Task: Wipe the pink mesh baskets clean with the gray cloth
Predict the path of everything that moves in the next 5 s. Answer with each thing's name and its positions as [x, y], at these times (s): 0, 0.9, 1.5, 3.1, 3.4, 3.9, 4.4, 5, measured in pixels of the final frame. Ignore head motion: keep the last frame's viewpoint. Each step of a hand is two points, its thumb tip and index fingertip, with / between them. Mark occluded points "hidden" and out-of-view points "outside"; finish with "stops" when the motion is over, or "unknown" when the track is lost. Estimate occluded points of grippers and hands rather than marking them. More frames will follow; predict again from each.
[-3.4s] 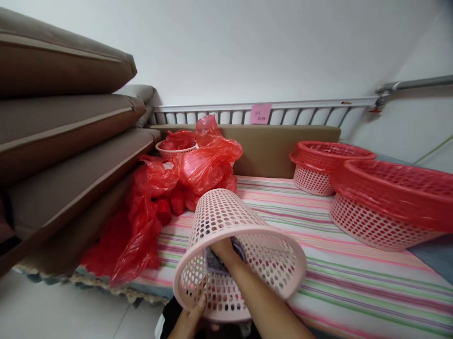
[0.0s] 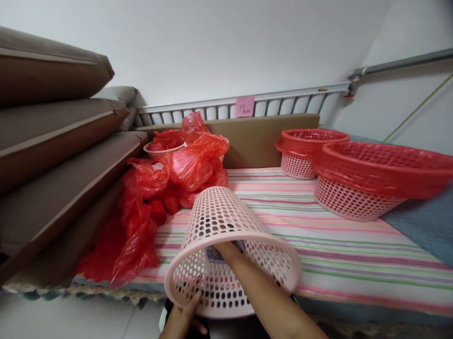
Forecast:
pink mesh basket: [229, 251] [227, 247] [230, 249] [219, 248] [224, 250] [231, 247] stops
gray cloth: hidden [223, 293] [223, 250] [215, 259] [225, 295] [233, 271] [235, 283] [238, 299]
left hand: [202, 289]/[198, 275] [202, 293]/[197, 274] [199, 285]/[198, 276] [205, 293]/[206, 282] [213, 301]/[211, 278] [222, 305]/[223, 290] [218, 303]/[215, 281] [215, 301]/[210, 274]

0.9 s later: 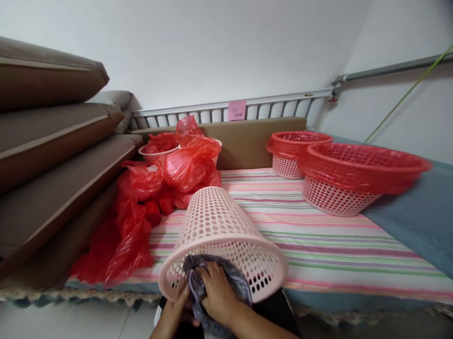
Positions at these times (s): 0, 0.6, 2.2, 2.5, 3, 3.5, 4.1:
gray cloth: [214, 288] [215, 248] [208, 256] [216, 290] [225, 267] [227, 278] [229, 293]
left hand: [194, 288]/[190, 271] [192, 281]/[192, 273] [197, 287]/[199, 279] [204, 293]/[203, 273] [213, 298]/[215, 285] [210, 297]/[208, 278] [205, 294]/[203, 271]
right hand: [210, 288]/[198, 265] [203, 225]/[201, 215] [201, 249]/[195, 239] [206, 294]/[197, 285] [213, 251]/[208, 247] unknown

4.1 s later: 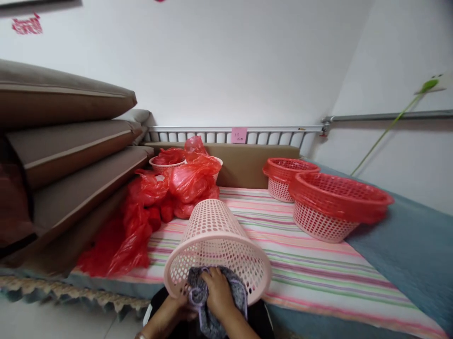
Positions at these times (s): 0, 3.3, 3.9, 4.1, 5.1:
pink mesh basket: [216, 252] [221, 229] stops
gray cloth: [215, 298] [217, 242] [213, 245] [218, 238] [198, 274]
left hand: [195, 290]/[194, 275] [192, 250]/[197, 245] [191, 247]/[196, 242] [192, 249]/[198, 244] [187, 246]/[193, 243]
right hand: [210, 287]/[199, 277] [209, 231]/[211, 226] [215, 228]/[217, 221] [214, 221]/[215, 218] [207, 256]/[203, 243]

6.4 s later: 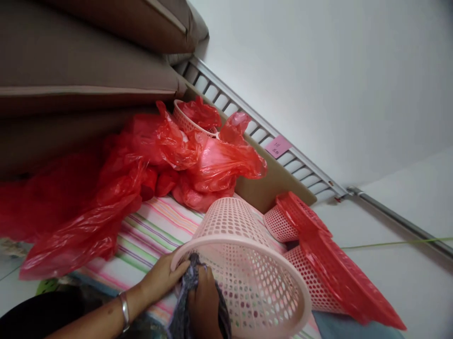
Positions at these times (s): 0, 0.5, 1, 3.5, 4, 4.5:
pink mesh basket: [240, 269] [239, 264] [240, 262] [243, 258] [235, 260] [226, 290]
gray cloth: [196, 301] [207, 261] [201, 272] hidden [199, 268] [204, 325]
left hand: [192, 260]/[194, 258] [187, 260]/[189, 259] [188, 261]/[190, 258] [189, 256]/[190, 264] [191, 256]/[190, 252] [192, 310]/[185, 287]
right hand: [196, 289]/[196, 265] [206, 240]/[205, 234] [202, 243]/[205, 238] unknown

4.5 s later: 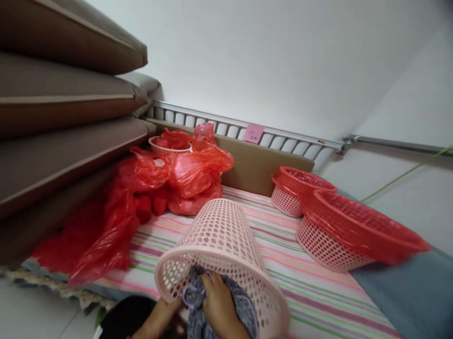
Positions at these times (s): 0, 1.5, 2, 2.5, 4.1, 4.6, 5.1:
pink mesh basket: [222, 268] hidden hidden [273, 335] [281, 338] outside outside
gray cloth: [214, 304] [246, 328] outside [257, 333] outside outside outside
right hand: [212, 296]/[200, 275] [245, 307]/[237, 283] [251, 308]/[242, 287] [250, 295]/[243, 277] [255, 329]/[245, 309] outside/[244, 331] [274, 331]/[269, 295]

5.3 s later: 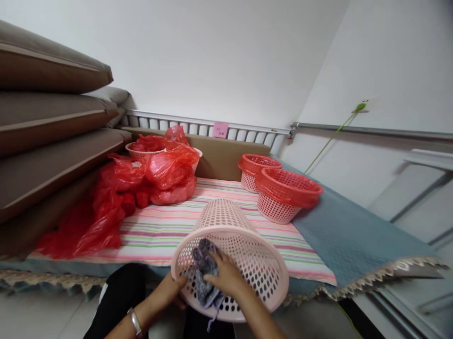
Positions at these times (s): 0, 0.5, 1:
gray cloth: [207, 275] [212, 256] [203, 251]
right hand: [211, 277]/[212, 251] [213, 236]/[211, 229] [205, 233]/[203, 222]

